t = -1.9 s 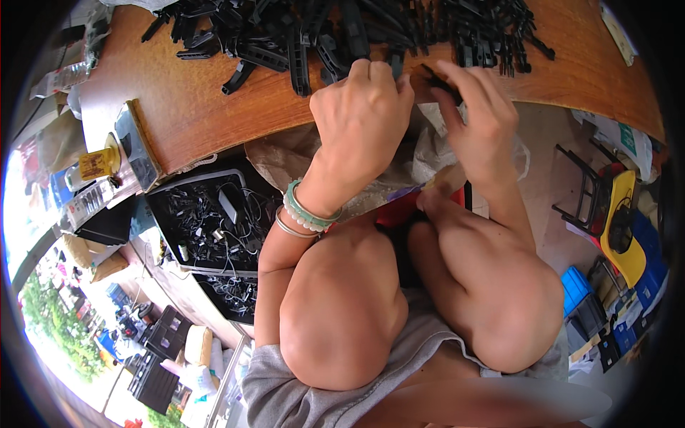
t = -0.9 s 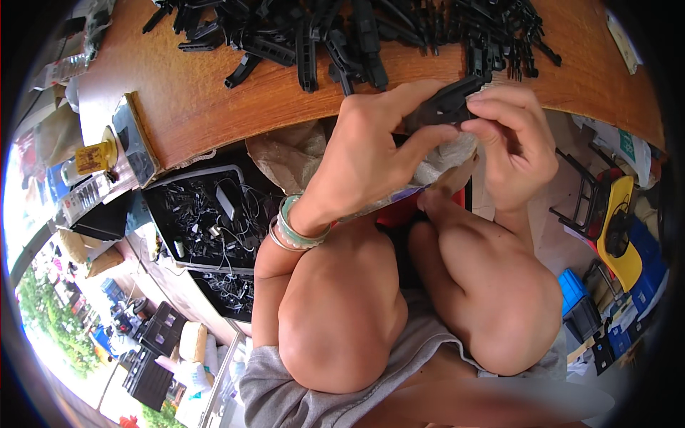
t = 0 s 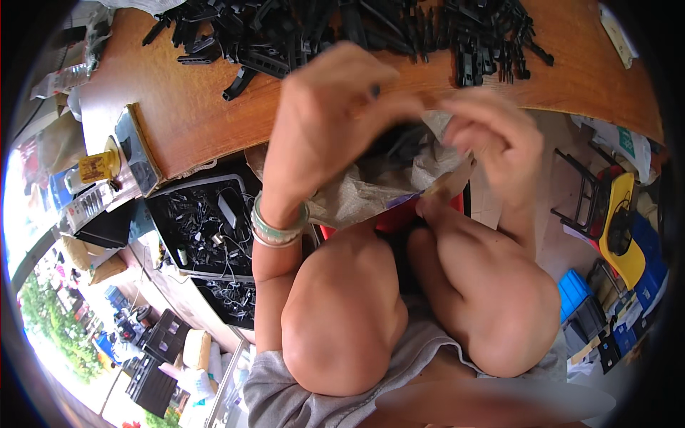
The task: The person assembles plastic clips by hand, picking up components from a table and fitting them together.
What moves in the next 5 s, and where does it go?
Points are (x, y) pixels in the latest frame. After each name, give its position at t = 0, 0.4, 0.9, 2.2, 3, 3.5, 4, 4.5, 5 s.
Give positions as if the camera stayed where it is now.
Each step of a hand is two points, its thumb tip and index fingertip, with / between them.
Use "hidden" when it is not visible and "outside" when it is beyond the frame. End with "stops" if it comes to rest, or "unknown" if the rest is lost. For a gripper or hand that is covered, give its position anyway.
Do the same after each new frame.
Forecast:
black plastic clip body: hidden (360, 12) (423, 68) (456, 114) hidden hidden hidden hidden hidden
small black plastic clip lever: hidden (486, 24) (454, 126) (473, 125) hidden hidden hidden hidden hidden
black plastic clip body: hidden hidden hidden hidden hidden (355, 13) (436, 70) (453, 88) (451, 104)
small black plastic clip lever: hidden hidden hidden hidden hidden (492, 3) (452, 98) (465, 107) (465, 112)
left hand: (406, 107)/(394, 87) (364, 21)/(341, 24) (415, 68)/(392, 42) (441, 135)/(451, 99) (329, 5)/outside (340, 21)/outside (415, 58)/(437, 62) (444, 126)/(441, 68) (439, 131)/(442, 90)
right hand: (455, 120)/(450, 101) (480, 18)/outside (466, 130)/(461, 106) (461, 123)/(475, 91) (439, 21)/(433, 10) (486, 20)/(485, 4) (454, 103)/(456, 85) (450, 108)/(461, 85) (451, 111)/(458, 76)

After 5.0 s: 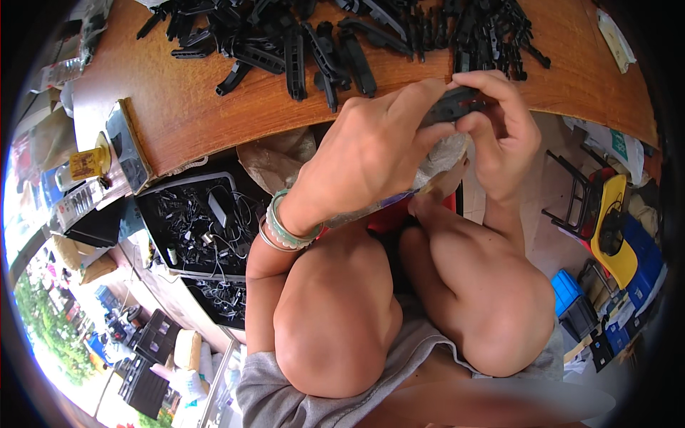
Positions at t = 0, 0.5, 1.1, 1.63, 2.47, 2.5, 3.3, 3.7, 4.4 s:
black plastic clip body: (449, 104) (411, 123) hidden hidden hidden hidden hidden hidden hidden
small black plastic clip lever: (462, 112) (427, 127) hidden hidden hidden hidden hidden hidden hidden
black plastic clip body: (294, 64) (294, 64) (293, 55) (287, 44) (432, 86) (433, 88) (440, 103) (421, 126) hidden
small black plastic clip lever: hidden hidden hidden (464, 71) (449, 105) (449, 109) (455, 112) (440, 130) hidden
black plastic clip body: hidden hidden hidden hidden (320, 54) (320, 54) (320, 54) (320, 54) (350, 54)
left hand: (436, 130)/(441, 90) (419, 130)/(409, 94) (296, 66)/(276, 55) (237, 64)/(258, 42) (426, 118)/(425, 70) (424, 118)/(426, 74) (424, 120)/(430, 90) (422, 136)/(414, 103) (343, 53)/(338, 52)
right hand: (449, 110)/(457, 77) (442, 120)/(437, 102) (498, 61)/(489, 50) (458, 65)/(454, 56) (445, 100)/(452, 70) (446, 97)/(456, 65) (447, 112)/(447, 86) (441, 135)/(437, 107) (450, 79)/(457, 64)

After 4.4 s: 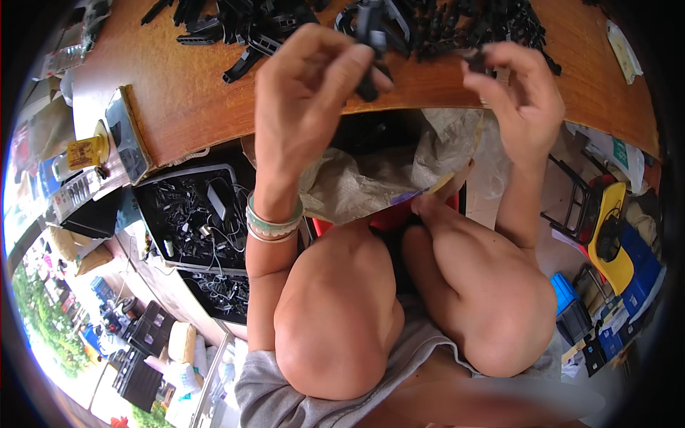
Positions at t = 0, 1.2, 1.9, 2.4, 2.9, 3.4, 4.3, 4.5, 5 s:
black plastic clip body: (369, 48) (453, 105) hidden hidden hidden hidden hidden hidden hidden
small black plastic clip lever: (478, 64) (471, 113) hidden hidden hidden hidden hidden hidden hidden
black plastic clip body: hidden (353, 45) (353, 45) (341, 44) (347, 56) (424, 74) hidden hidden hidden
small black plastic clip lever: hidden hidden hidden hidden (516, 42) (438, 90) hidden hidden hidden
black plastic clip body: hidden hidden hidden hidden hidden (337, 43) (337, 43) (336, 52) (390, 60)
small black plastic clip lever: hidden hidden hidden hidden hidden hidden hidden (467, 53) (436, 91)
left hand: (361, 47)/(355, 45) (438, 125)/(449, 88) (333, 59)/(329, 56) (337, 78)/(346, 69) (336, 59)/(335, 47) (420, 104)/(412, 65) (347, 70)/(351, 55) (325, 62)/(344, 45) (384, 53)/(388, 42)
right hand: (465, 80)/(473, 66) (459, 111)/(471, 76) (499, 33)/(490, 21) (486, 37)/(486, 30) (508, 53)/(510, 37) (446, 94)/(449, 70) (473, 95)/(463, 79) (491, 55)/(482, 42) (459, 92)/(463, 82)

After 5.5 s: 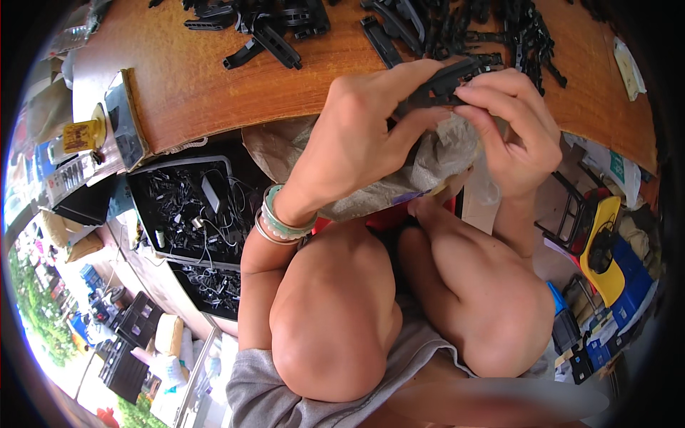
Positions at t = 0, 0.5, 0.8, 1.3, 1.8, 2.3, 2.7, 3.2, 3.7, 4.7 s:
black plastic clip body: (439, 82) (454, 99) hidden hidden hidden hidden hidden hidden hidden hidden
small black plastic clip lever: (444, 100) (470, 106) hidden hidden hidden hidden hidden hidden hidden hidden
black plastic clip body: (380, 42) (380, 42) (380, 42) (395, 60) (445, 86) (455, 104) (457, 110) hidden hidden hidden
small black plastic clip lever: hidden (483, 71) (483, 71) (506, 67) (442, 109) (465, 120) (473, 115) hidden hidden hidden
black plastic clip body: hidden hidden hidden hidden (399, 26) (399, 26) (399, 26) (403, 29) (447, 51) (458, 99)
small black plastic clip lever: hidden hidden hidden hidden (486, 65) (486, 65) (486, 65) (486, 62) (471, 99) (474, 114)
left hand: (436, 110)/(439, 71) (443, 123)/(456, 80) (407, 107)/(414, 88) (397, 71)/(391, 51) (431, 78)/(435, 68) (435, 133)/(451, 85) (444, 129)/(455, 91) (407, 34)/(422, 14) (425, 64)/(418, 47) (445, 121)/(459, 82)
right hand: (457, 107)/(465, 85) (460, 110)/(474, 80) (477, 108)/(484, 88) (498, 71)/(498, 63) (456, 113)/(454, 98) (461, 113)/(472, 81) (466, 113)/(477, 91) (473, 80)/(481, 66) (475, 104)/(492, 56) (468, 111)/(481, 78)

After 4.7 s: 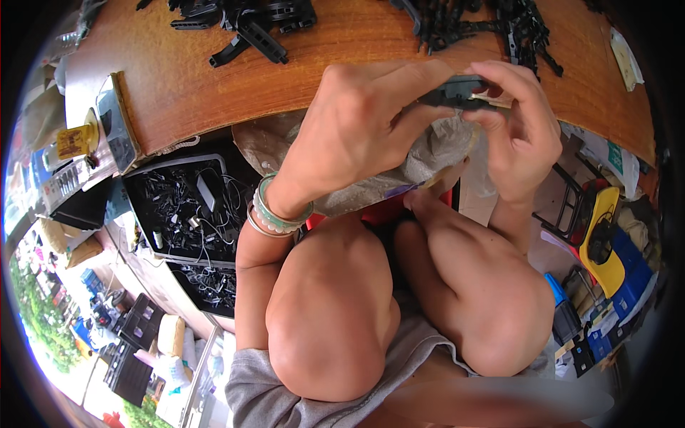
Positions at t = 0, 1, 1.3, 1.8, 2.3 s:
black plastic clip body: hidden (410, 24) (424, 59) (426, 57) (445, 73)
small black plastic clip lever: hidden (475, 43) (456, 91) (452, 87) (458, 92)
left hand: (436, 112)/(450, 71) (409, 32)/(413, 20) (421, 54)/(422, 45) (417, 49)/(423, 38) (437, 102)/(438, 66)
right hand: (460, 101)/(473, 66) (486, 58)/(488, 52) (466, 89)/(465, 74) (465, 88)/(459, 73) (460, 89)/(465, 74)

